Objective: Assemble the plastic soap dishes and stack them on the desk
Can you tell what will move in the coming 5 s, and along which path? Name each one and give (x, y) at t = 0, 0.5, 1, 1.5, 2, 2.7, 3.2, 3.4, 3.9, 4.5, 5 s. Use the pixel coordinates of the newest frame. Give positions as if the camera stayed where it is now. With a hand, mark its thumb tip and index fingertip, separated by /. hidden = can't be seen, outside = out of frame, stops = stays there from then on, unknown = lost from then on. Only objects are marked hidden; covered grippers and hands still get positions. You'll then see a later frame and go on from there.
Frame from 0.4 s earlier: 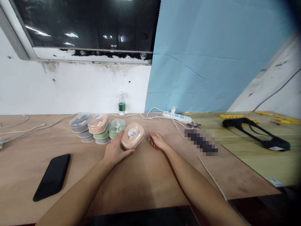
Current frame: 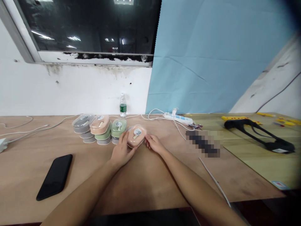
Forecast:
clear soap dish lid: (137, 132) (134, 128) stops
left hand: (136, 148)/(129, 132) (135, 150)/(134, 135) (139, 161)/(139, 155) (137, 159)/(136, 155) (136, 160)/(136, 155) (136, 159)/(135, 155) (136, 159)/(135, 155) (137, 160)/(135, 155) (136, 159)/(136, 155) (132, 153)/(132, 149) (133, 153)/(133, 149)
right hand: (146, 134)/(146, 142) (145, 135)/(145, 132) (165, 130)/(169, 126) (162, 132)/(163, 130) (164, 132)/(166, 130) (186, 132)/(193, 129) (186, 133)/(194, 131) (183, 132)/(189, 130) (171, 135)/(173, 133) (156, 133)/(158, 126) (135, 149)/(139, 126)

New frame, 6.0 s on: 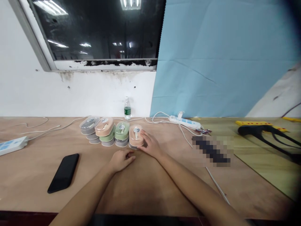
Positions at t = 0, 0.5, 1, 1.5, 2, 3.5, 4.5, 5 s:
pink soap dish: (136, 136) (139, 135) (133, 141) (137, 146) (139, 147) (136, 146) (137, 137) (161, 125)
clear soap dish lid: (137, 131) (142, 129) (138, 136) (143, 136) (156, 131) (145, 129) stops
cream soap dish tray: hidden hidden hidden hidden hidden hidden (130, 143) (136, 144)
left hand: (134, 157)/(134, 152) (132, 153)/(133, 145) (137, 144)/(139, 136) (141, 150)/(140, 141) (146, 160)/(141, 143) (134, 147)/(137, 138) (137, 147)/(132, 139) (144, 155)/(137, 139)
right hand: (138, 147)/(139, 133) (142, 149)/(148, 135) (142, 160)/(144, 142) (153, 143)/(152, 134) (168, 130)/(170, 128) (144, 165)/(143, 141) (145, 149)/(143, 138) (167, 128)/(170, 127)

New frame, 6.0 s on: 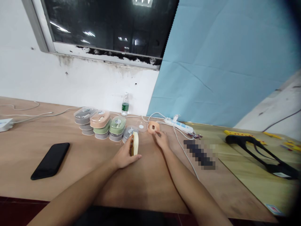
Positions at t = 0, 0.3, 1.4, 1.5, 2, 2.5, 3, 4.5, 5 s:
cream soap dish tray: (135, 143) (135, 142) (130, 131) (129, 130) (162, 119) (166, 129) stops
gray soap dish: (129, 134) (129, 134) (129, 134) (129, 134) (129, 134) (129, 134) (129, 134) (135, 143) (134, 145)
clear soap dish lid: (130, 131) (130, 131) (130, 131) (130, 131) (130, 131) (130, 131) (130, 131) (143, 133) (137, 137)
left hand: (139, 156)/(134, 135) (139, 154)/(133, 135) (129, 139)/(120, 127) (128, 138)/(119, 126) (137, 152)/(138, 141) (138, 156)/(139, 149) (136, 152)/(137, 144) (134, 146)/(126, 131) (128, 139)/(128, 142)
right hand: (154, 132)/(155, 132) (158, 130)/(158, 128) (138, 143)/(139, 133) (135, 147)/(135, 139) (162, 129)/(164, 128) (165, 131)/(170, 134) (165, 133)/(168, 133) (152, 134)/(148, 132) (151, 137)/(154, 129)

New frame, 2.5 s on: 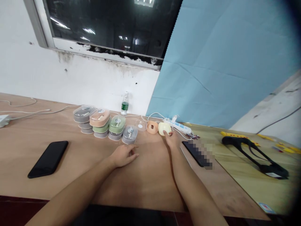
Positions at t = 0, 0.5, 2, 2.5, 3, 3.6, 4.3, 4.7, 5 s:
gray soap dish: (130, 135) (130, 135) (135, 142) (134, 145) stops
clear soap dish lid: (131, 131) (131, 131) (143, 132) (137, 137) (133, 131) (133, 127) (140, 125) stops
left hand: (137, 155)/(139, 148) (136, 151)/(137, 144) (133, 146)/(126, 130) (128, 138)/(128, 141) (124, 135)/(122, 128) (130, 138)/(127, 130) (134, 146)/(135, 140) stops
right hand: (164, 131)/(169, 134) (164, 134)/(166, 133) (151, 134)/(147, 132) (151, 137)/(154, 129) (129, 149)/(127, 142) (134, 141)/(132, 141) (143, 129)/(142, 126) stops

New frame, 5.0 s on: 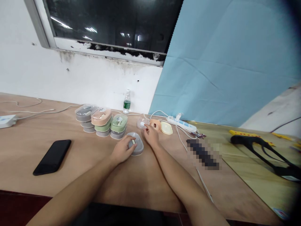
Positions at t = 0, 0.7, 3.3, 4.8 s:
cream soap dish tray: hidden hidden (175, 121) (166, 127)
left hand: (135, 144)/(136, 139) (137, 151)/(130, 137) unknown
right hand: (145, 129)/(144, 124) (140, 133)/(136, 135) (175, 130)/(182, 128) (170, 128)/(169, 127)

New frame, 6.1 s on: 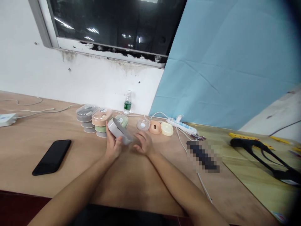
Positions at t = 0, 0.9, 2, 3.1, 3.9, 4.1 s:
gray soap dish: (120, 131) (159, 124) (156, 125) stops
green soap dish: (122, 121) (122, 121) (119, 125) (138, 144) (138, 145) (136, 147)
clear soap dish lid: (122, 119) (122, 119) (121, 121) (139, 140) (138, 142) (136, 135)
left hand: (122, 136)/(108, 123) (122, 132)/(117, 122) (122, 134)/(120, 124) (135, 155)/(138, 141) (137, 155)/(136, 138) (135, 145)/(130, 132)
right hand: (134, 145)/(133, 134) (159, 129)/(158, 126) (157, 129)/(156, 128) (155, 129)/(155, 129) (157, 127)/(156, 126) (150, 130)/(148, 128)

